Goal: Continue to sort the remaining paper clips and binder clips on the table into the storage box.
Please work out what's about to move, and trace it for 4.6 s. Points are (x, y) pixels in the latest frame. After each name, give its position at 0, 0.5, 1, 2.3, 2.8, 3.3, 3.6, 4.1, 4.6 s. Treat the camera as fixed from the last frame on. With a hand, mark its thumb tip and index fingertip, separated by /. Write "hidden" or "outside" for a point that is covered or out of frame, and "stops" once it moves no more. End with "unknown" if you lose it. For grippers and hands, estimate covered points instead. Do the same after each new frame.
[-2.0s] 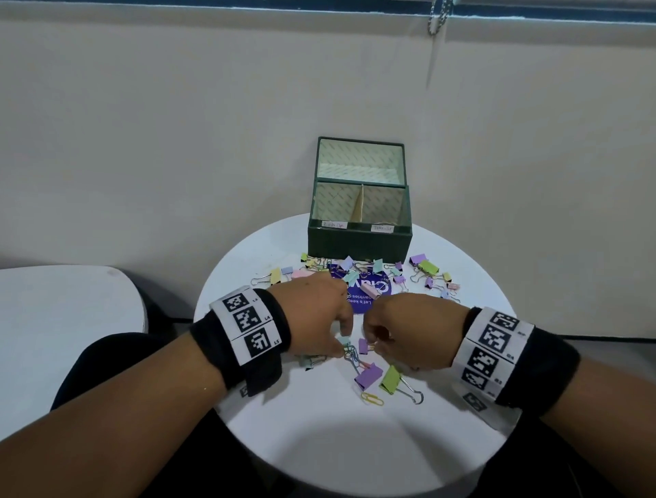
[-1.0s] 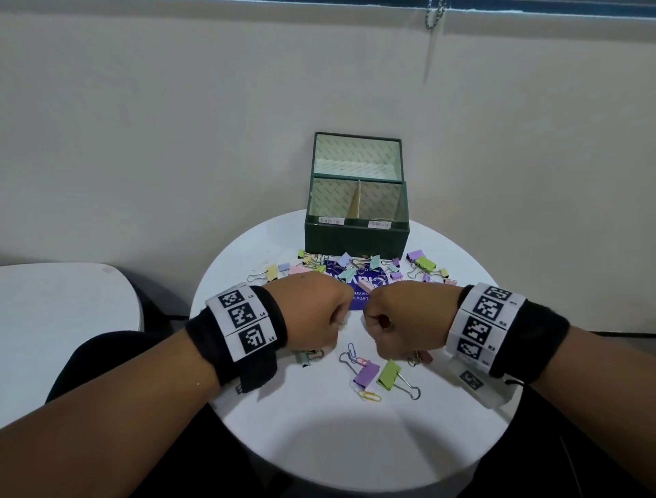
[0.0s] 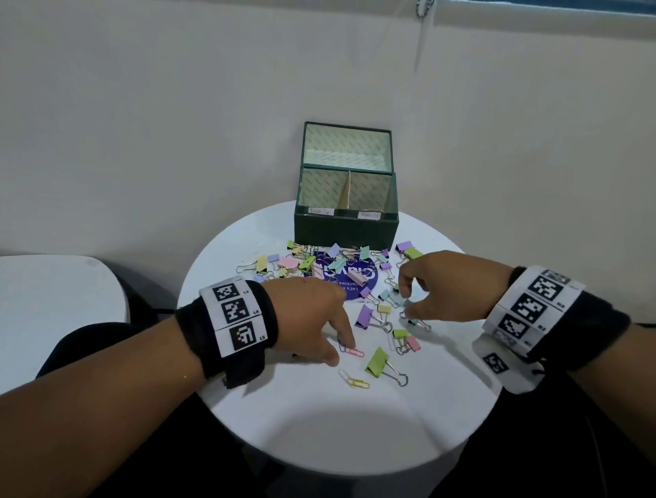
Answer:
left hand: (345, 361)/(358, 343) (340, 321)/(327, 324) (344, 335)/(335, 339) (337, 204)/(317, 213) (359, 189)/(360, 186) (345, 380)/(337, 375) (355, 341)/(362, 352) (365, 185)/(375, 185) (266, 260)/(261, 254)
right hand: (401, 307)/(405, 296) (398, 330)/(396, 328) (403, 328)/(403, 333) (379, 216)/(387, 224) (383, 186)/(371, 179) (456, 262)/(433, 259) (449, 260)/(430, 246) (419, 252)/(424, 248) (411, 257)/(426, 255)

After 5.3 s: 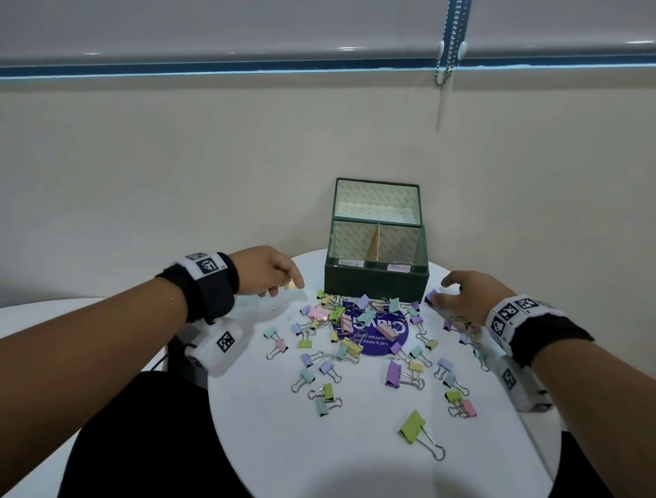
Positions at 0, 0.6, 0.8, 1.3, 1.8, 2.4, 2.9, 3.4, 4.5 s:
large violet binder clip: (432, 298) (455, 253) (457, 225) (392, 231) hidden hidden hidden hidden hidden
large green binder clip: (452, 289) (463, 271) (454, 248) (400, 245) (367, 232) hidden hidden hidden hidden
yellow binder clip: (290, 284) (302, 295) (305, 256) hidden hidden hidden hidden hidden hidden
large pink binder clip: (319, 313) (315, 315) (321, 271) (333, 255) (335, 213) hidden hidden hidden hidden
left hand: (288, 276)/(302, 285) (316, 320)/(308, 310) (331, 274)/(315, 271) (336, 261)/(327, 254) (342, 217)/(332, 217) (282, 306)/(292, 302) (274, 334)/(271, 330) (279, 341)/(279, 339) (344, 232)/(348, 225)
right hand: (430, 296)/(443, 287) (456, 251)/(449, 256) (470, 223)/(447, 229) (385, 231)/(387, 233) (355, 219)/(357, 220) (429, 262)/(441, 274) (441, 302)/(431, 296) (444, 282)/(436, 288) (348, 232)/(352, 232)

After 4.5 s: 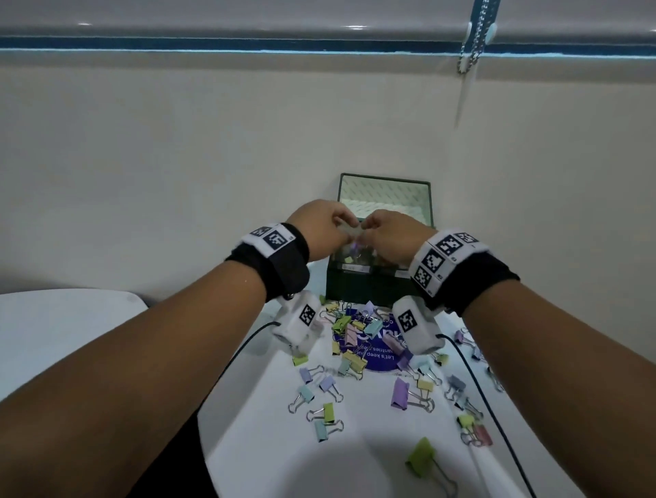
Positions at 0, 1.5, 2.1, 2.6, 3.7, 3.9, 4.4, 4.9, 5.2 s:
left hand: (352, 234)/(357, 226) (288, 328)/(289, 307) (288, 325)/(289, 304) (284, 305)/(292, 289) (297, 288)/(302, 304) (322, 276)/(323, 288) (395, 240)/(412, 224) (303, 338)/(306, 317) (329, 329)/(318, 316)
right hand: (357, 234)/(361, 233) (331, 339)/(335, 329) (328, 343)/(333, 330) (336, 350)/(338, 337) (419, 246)/(397, 228) (450, 233)/(431, 218) (475, 317)/(462, 315) (416, 316)/(405, 314) (375, 334)/(389, 329)

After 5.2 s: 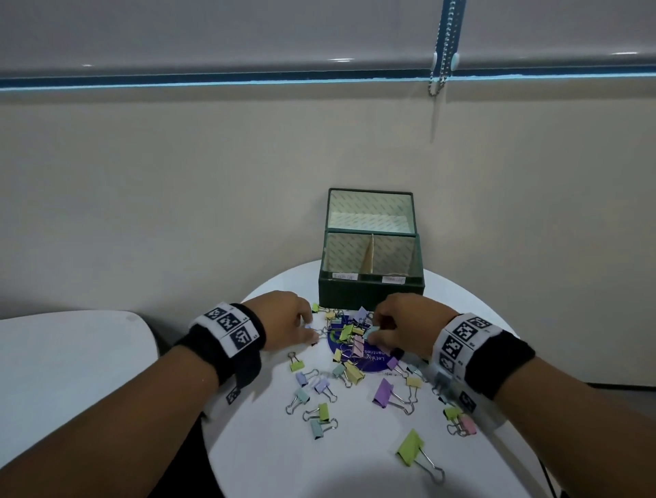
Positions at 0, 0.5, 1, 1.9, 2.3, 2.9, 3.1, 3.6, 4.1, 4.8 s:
left hand: (322, 333)/(312, 323) (355, 355)/(364, 324) (352, 331)/(351, 330) (334, 256)/(335, 256) (342, 334)/(345, 322) (329, 312)/(325, 312) (307, 288)/(307, 281) (312, 277)/(312, 279) (318, 284)/(315, 277) (347, 255)/(348, 250)
right hand: (365, 337)/(379, 331) (386, 312)/(390, 305) (401, 363)/(381, 340) (398, 307)/(392, 306) (392, 328)/(377, 315) (394, 317)/(391, 322) (384, 325)/(379, 323) (355, 306)/(361, 302) (350, 247)/(340, 230) (467, 318)/(460, 320)

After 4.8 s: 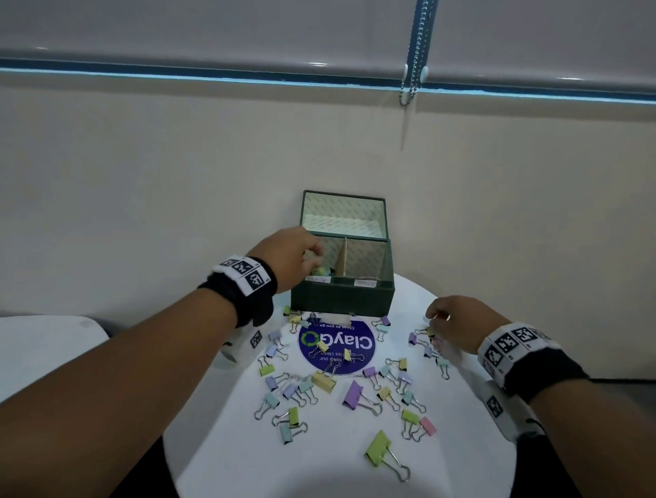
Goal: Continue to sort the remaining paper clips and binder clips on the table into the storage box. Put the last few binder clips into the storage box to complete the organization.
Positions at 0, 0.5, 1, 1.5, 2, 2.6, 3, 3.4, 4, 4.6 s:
left hand: (321, 258)/(323, 254) (290, 311)/(290, 311) (276, 312)/(295, 313) (307, 333)/(297, 322) (298, 318)/(296, 320) (308, 344)/(309, 332) (298, 294)/(296, 286) (327, 262)/(328, 244) (299, 334)/(297, 329) (289, 308)/(296, 309)
right hand: (434, 320)/(428, 322) (410, 315)/(403, 318) (392, 330)/(387, 333) (404, 316)/(400, 323) (368, 317)/(368, 323) (346, 328)/(354, 325) (334, 257)/(320, 235) (406, 312)/(395, 308) (342, 329)/(317, 321) (339, 293)/(340, 295)

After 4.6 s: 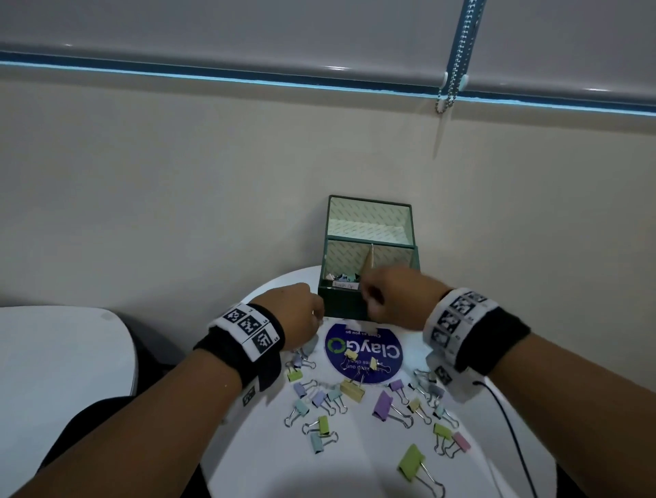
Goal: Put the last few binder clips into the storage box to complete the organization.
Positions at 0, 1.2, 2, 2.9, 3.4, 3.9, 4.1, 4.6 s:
left hand: (316, 313)/(322, 314) (305, 323)/(305, 333) (318, 317)/(316, 320) (356, 265)/(355, 266) (313, 359)/(319, 347) (311, 329)/(317, 327) (297, 322)/(310, 343) (308, 374)/(316, 363)
right hand: (369, 301)/(371, 303) (393, 348)/(385, 343) (348, 279)/(342, 254) (466, 346)/(451, 339) (460, 329)/(453, 328) (461, 360)/(465, 356) (461, 360)/(464, 360) (423, 292)/(437, 296)

